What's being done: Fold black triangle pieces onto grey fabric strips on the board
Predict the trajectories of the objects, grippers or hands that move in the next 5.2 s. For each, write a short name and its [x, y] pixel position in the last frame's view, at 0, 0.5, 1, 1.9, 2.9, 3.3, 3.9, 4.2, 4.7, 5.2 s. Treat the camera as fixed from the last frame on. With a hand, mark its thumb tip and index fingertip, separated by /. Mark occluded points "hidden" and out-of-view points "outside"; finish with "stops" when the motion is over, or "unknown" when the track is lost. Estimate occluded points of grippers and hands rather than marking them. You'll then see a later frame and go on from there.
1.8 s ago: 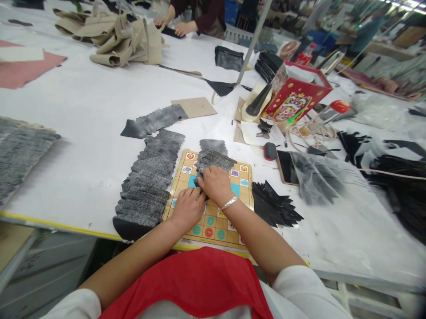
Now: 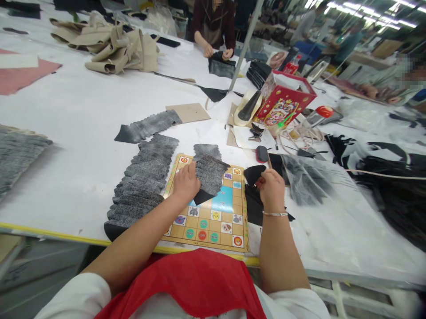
black triangle fabric piece: [254, 175] [204, 220] [199, 223] [196, 224] [197, 225] [199, 226] [201, 228] [206, 230] [203, 226] [203, 227]
left hand: [195, 178]/[194, 163] [205, 187]/[202, 182] [193, 238]/[195, 228] [189, 229]/[190, 218] [192, 228]/[193, 212] [195, 231]/[196, 212] [205, 244]/[201, 213] [208, 253]/[207, 219] [207, 255]/[212, 226] [208, 256]/[214, 227]
right hand: [261, 175]/[262, 178] [212, 221]/[212, 215] [201, 220]/[204, 215] [200, 223]/[195, 215] [198, 223]/[194, 215] [212, 230]/[205, 223] [214, 236]/[209, 227] [217, 237]/[212, 228] [220, 239]/[215, 231] [225, 239]/[219, 230]

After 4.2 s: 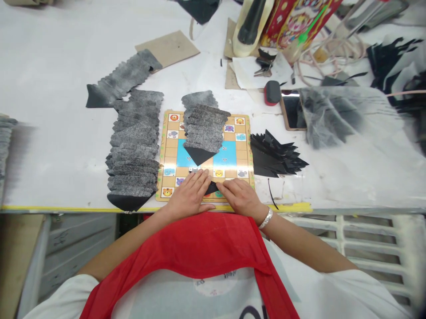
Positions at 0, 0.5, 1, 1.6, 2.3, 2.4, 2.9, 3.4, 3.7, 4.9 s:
black triangle fabric piece: [211, 188] [207, 185] [207, 185] [205, 186] [208, 185] [208, 186] [242, 165] [244, 180] [262, 138] [265, 161]
left hand: [215, 207]/[211, 178] [215, 209]/[217, 183] [215, 209]/[218, 184] [205, 201]/[200, 172] [215, 210]/[212, 181] [216, 210]/[211, 179] [204, 178]/[198, 165] [203, 175]/[203, 165] [203, 173]/[205, 167] [203, 177]/[202, 170]
right hand: [223, 192]/[217, 185] [225, 194]/[220, 187] [231, 194]/[224, 186] [228, 199]/[222, 188] [228, 193]/[222, 186] [223, 189]/[221, 186] [251, 159]/[251, 159] [245, 165]/[244, 166] [239, 153]/[236, 152] [279, 145]/[280, 134]

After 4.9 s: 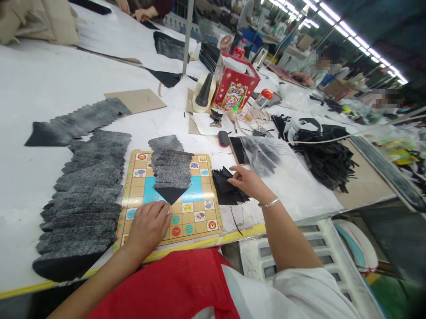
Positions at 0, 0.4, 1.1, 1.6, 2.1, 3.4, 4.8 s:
black triangle fabric piece: [171, 195] [166, 194] [177, 189] [169, 218] [167, 219] [166, 221] [180, 222]
left hand: [171, 214]/[171, 206] [168, 213]/[169, 207] [169, 197]/[170, 188] [165, 230]/[169, 219] [163, 230]/[168, 219] [168, 228]/[159, 208] [182, 233]/[176, 211]
right hand: [232, 179]/[232, 170] [178, 201]/[178, 197] [194, 196]/[192, 197] [175, 221]/[178, 220] [171, 213]/[173, 211] [173, 220]/[169, 213] [193, 225]/[186, 217]

